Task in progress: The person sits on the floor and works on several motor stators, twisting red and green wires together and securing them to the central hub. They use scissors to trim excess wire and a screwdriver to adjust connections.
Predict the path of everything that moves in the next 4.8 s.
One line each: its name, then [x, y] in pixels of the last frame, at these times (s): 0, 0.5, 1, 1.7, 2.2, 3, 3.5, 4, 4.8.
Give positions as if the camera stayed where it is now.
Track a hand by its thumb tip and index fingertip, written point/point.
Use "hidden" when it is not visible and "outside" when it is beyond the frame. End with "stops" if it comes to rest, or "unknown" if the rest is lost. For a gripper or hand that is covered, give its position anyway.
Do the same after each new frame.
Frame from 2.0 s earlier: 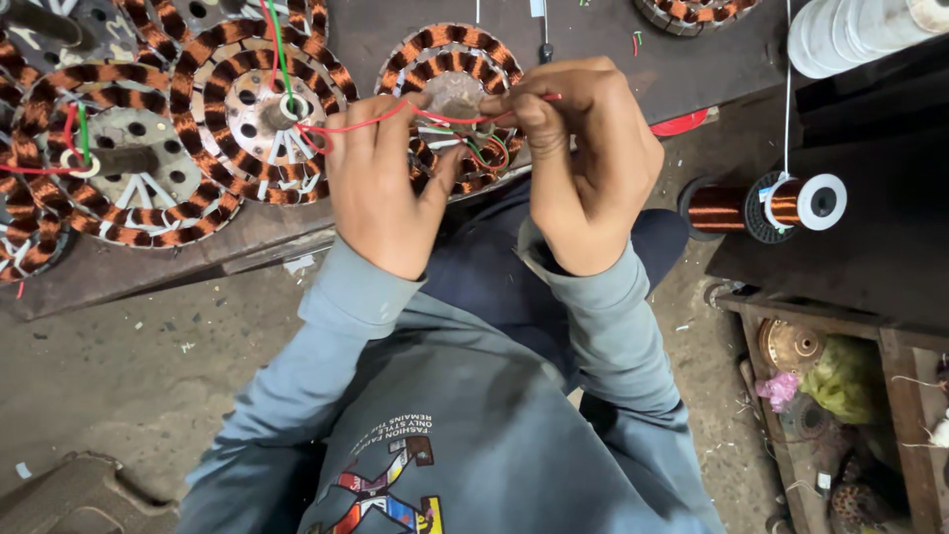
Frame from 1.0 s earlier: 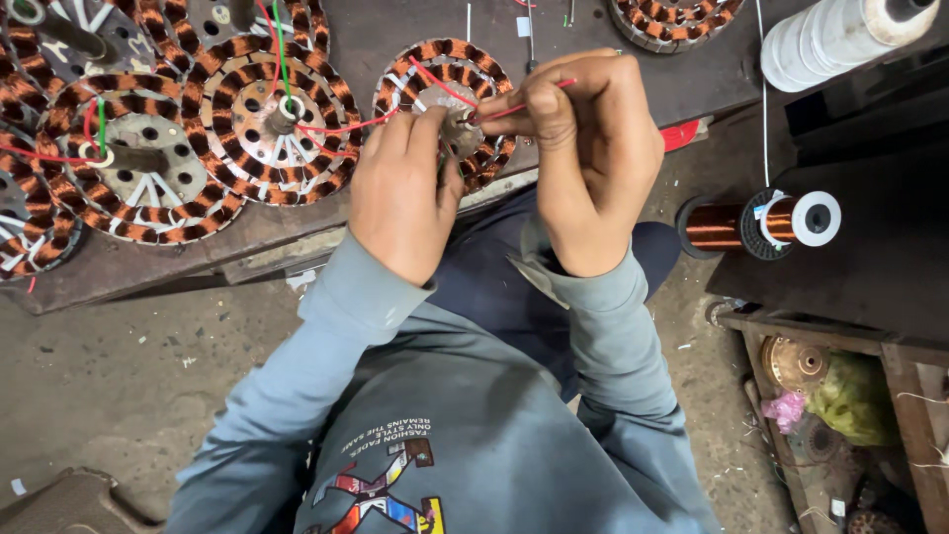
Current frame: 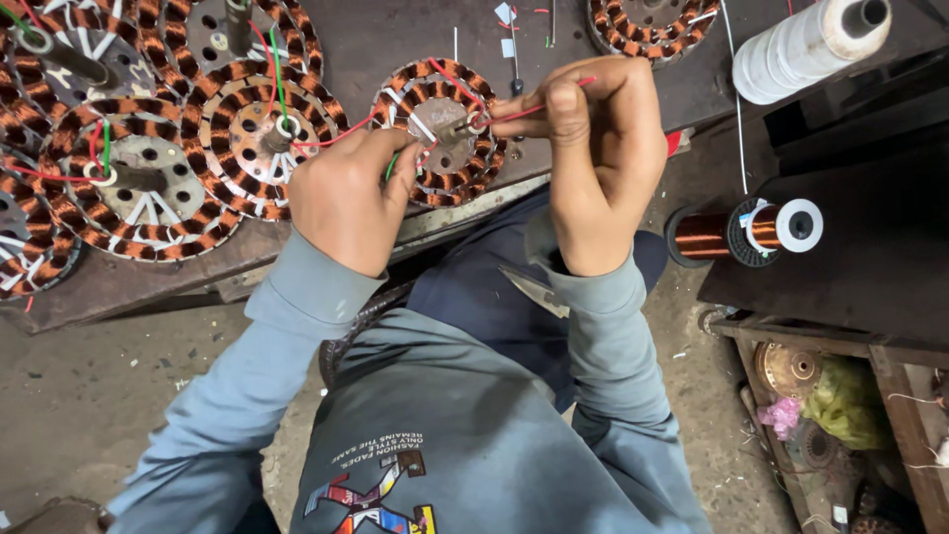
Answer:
loose red wire: [538, 105] [553, 99] [597, 90] [667, 45] [695, 36] [627, 49] [561, 45] [513, 43] [499, 38]
left hand: [420, 153]/[411, 143] [432, 138]/[420, 133] [449, 139]/[435, 128] [459, 169]/[439, 116] [444, 145]/[444, 125] [431, 154]/[443, 128] [428, 168]/[430, 135] [407, 161]/[423, 126] [419, 165]/[425, 147]
right hand: [568, 85]/[568, 100] [592, 69]/[586, 87] [648, 65]/[644, 81] outside outside [907, 27]/outside [809, 55]/[794, 42] outside [458, 90]/[449, 56]

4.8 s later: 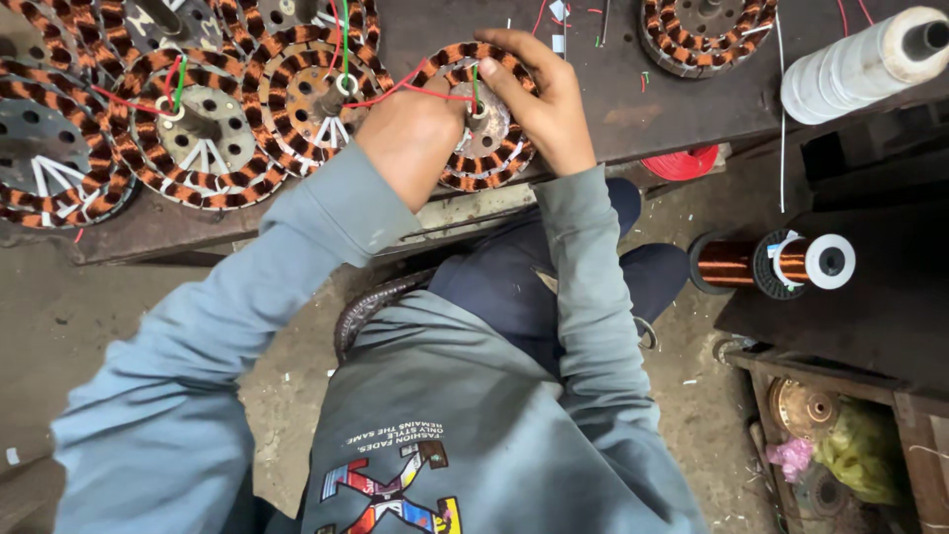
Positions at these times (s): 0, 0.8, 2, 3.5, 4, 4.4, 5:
left hand: [440, 138]/[448, 122] [445, 137]/[451, 103] [457, 99]/[466, 77] [449, 141]/[449, 130] [447, 151]/[459, 116] [455, 148]/[456, 124] [456, 169]/[452, 151]

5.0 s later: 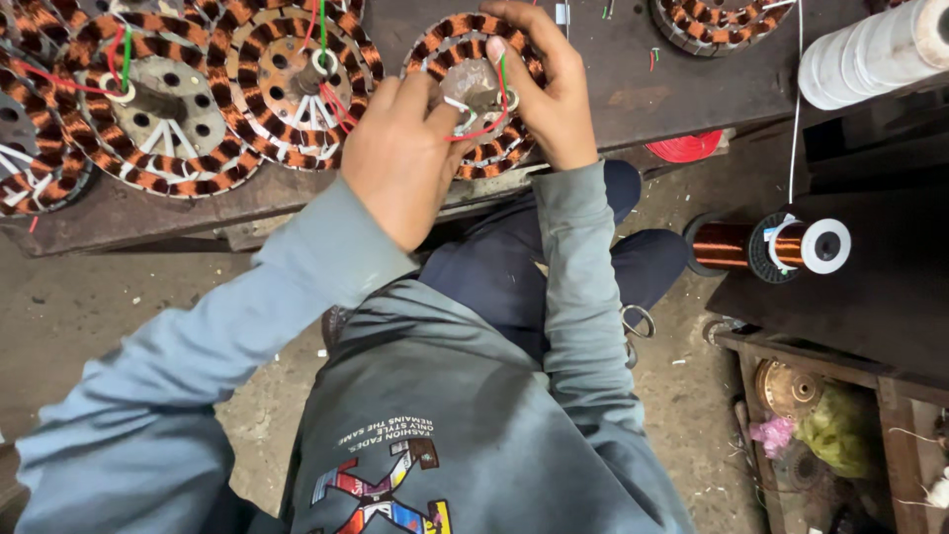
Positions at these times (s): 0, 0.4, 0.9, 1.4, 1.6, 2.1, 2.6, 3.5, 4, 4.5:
left hand: [453, 147]/[450, 126] [442, 127]/[448, 105] [452, 111]/[451, 93] [459, 77]/[469, 57] [488, 78]/[498, 56] [506, 84]/[507, 62] [503, 89]/[502, 73] [425, 154]/[442, 91] [445, 170]/[466, 101] [465, 135]/[468, 64]
right hand: [491, 47]/[488, 11] [494, 44]/[491, 8] [498, 45]/[495, 8] [497, 48]/[494, 12] [497, 55]/[496, 15] [508, 64]/[503, 17] [496, 80]/[497, 26] [492, 58]/[501, 34] [494, 54]/[496, 24] [495, 56]/[496, 24]

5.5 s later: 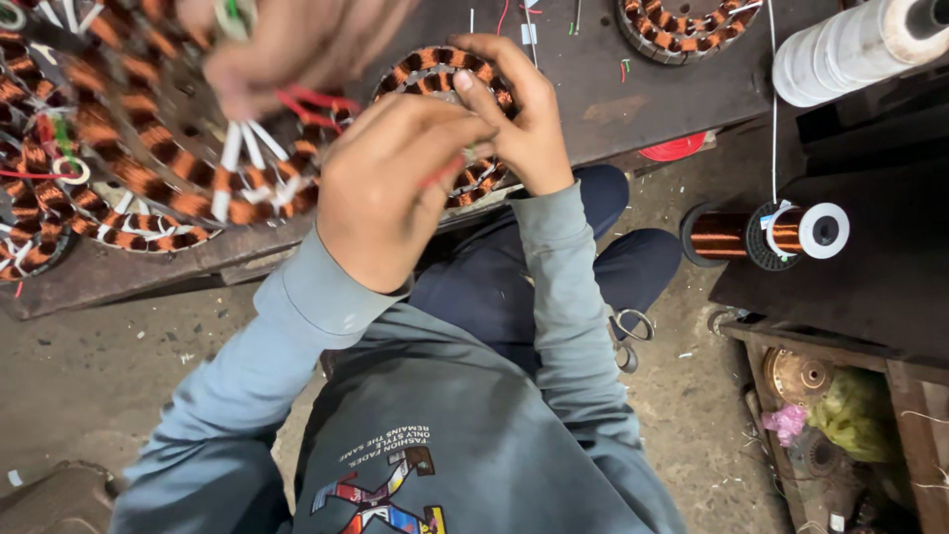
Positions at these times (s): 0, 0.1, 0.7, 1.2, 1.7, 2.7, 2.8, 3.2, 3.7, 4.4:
copper-wound stator with red and green leads: [442, 126] [445, 127] [448, 126] [452, 125] [457, 118] [467, 120] [466, 116] [464, 123] stops
large metal scissors: [620, 326] [620, 326] [620, 326] [620, 326] [602, 307] [640, 258] [629, 233] [584, 179] [572, 194] [585, 177]
left hand: [465, 154]/[486, 121] [481, 143]/[495, 114] [471, 126]/[460, 111] [466, 107]/[464, 94] [457, 111]/[443, 87] [526, 110]/[524, 88] [526, 115]/[530, 91] [517, 120]/[521, 98] [515, 98]/[514, 77] [508, 119]/[513, 90]
right hand: [467, 84]/[464, 54] [459, 78]/[459, 44] [506, 109]/[503, 94] [559, 96]/[550, 94] [614, 336]/[618, 298] [591, 341]/[635, 296] [574, 304]/[622, 250] [534, 261]/[603, 221] [552, 250]/[588, 240] [555, 239]/[608, 225]

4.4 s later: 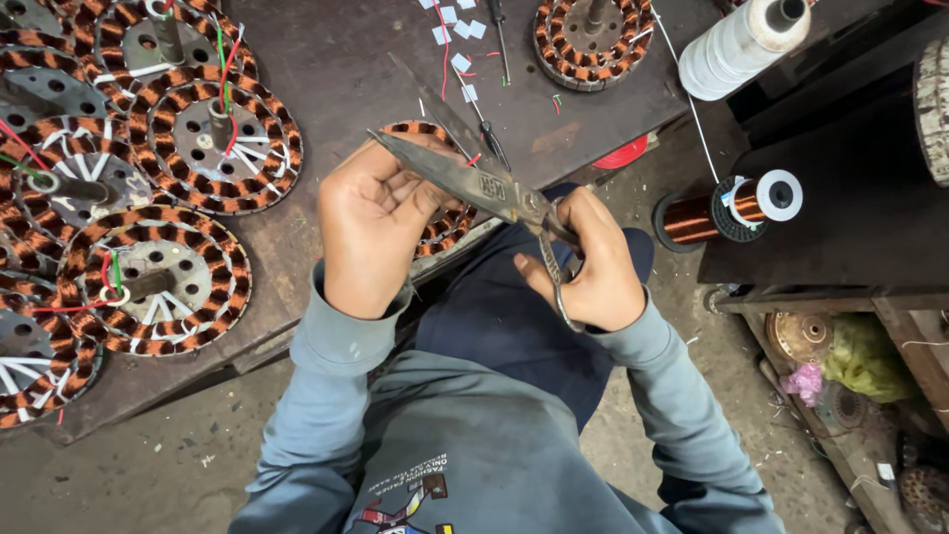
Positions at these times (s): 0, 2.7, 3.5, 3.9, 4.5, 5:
copper-wound stator with red and green leads: [418, 190] [305, 2] stops
copper-wound stator with bare shaft: [593, 33] [623, 30] [416, 194] [419, 190] [432, 209] [434, 223]
large metal scissors: [531, 205] [582, 258] [588, 279] stops
left hand: [450, 178]/[447, 154] outside [442, 193]/[428, 161] [445, 217]/[441, 179] [475, 267]/[477, 228] [474, 271]/[475, 248]
right hand: [526, 261]/[567, 237] [615, 301]/[611, 269] [487, 219]/[495, 194] [491, 227]/[502, 209] [504, 247]/[510, 240] [502, 252]/[504, 260]

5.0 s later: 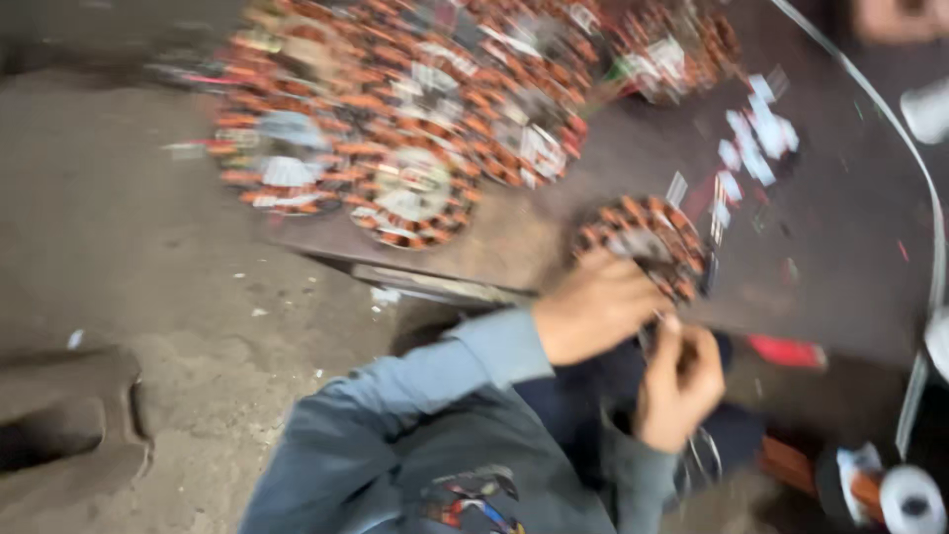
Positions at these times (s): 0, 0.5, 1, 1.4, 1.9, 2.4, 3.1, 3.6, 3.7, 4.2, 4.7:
copper-wound stator with bare shaft: [641, 258] [640, 235] [645, 232] [645, 231] [645, 231] [645, 228] [656, 223] [663, 223] stops
left hand: [649, 320]/[669, 305] [644, 305]/[669, 289] [636, 309]/[673, 292] [638, 307]/[675, 290] [637, 305]/[678, 290] [636, 307]/[679, 290] [642, 276]/[652, 258] [643, 276]/[648, 242] [637, 284]/[649, 250] [639, 276]/[643, 242] [646, 279]/[656, 251]
right hand: [670, 325]/[662, 333] [661, 332]/[668, 322] [663, 334]/[651, 334] [653, 325]/[659, 328] [653, 325]/[667, 328] [656, 333]/[666, 336] [645, 293]/[665, 268] [654, 280]/[675, 263] [656, 278]/[675, 263] [666, 284]/[675, 273] [674, 282]/[688, 274]

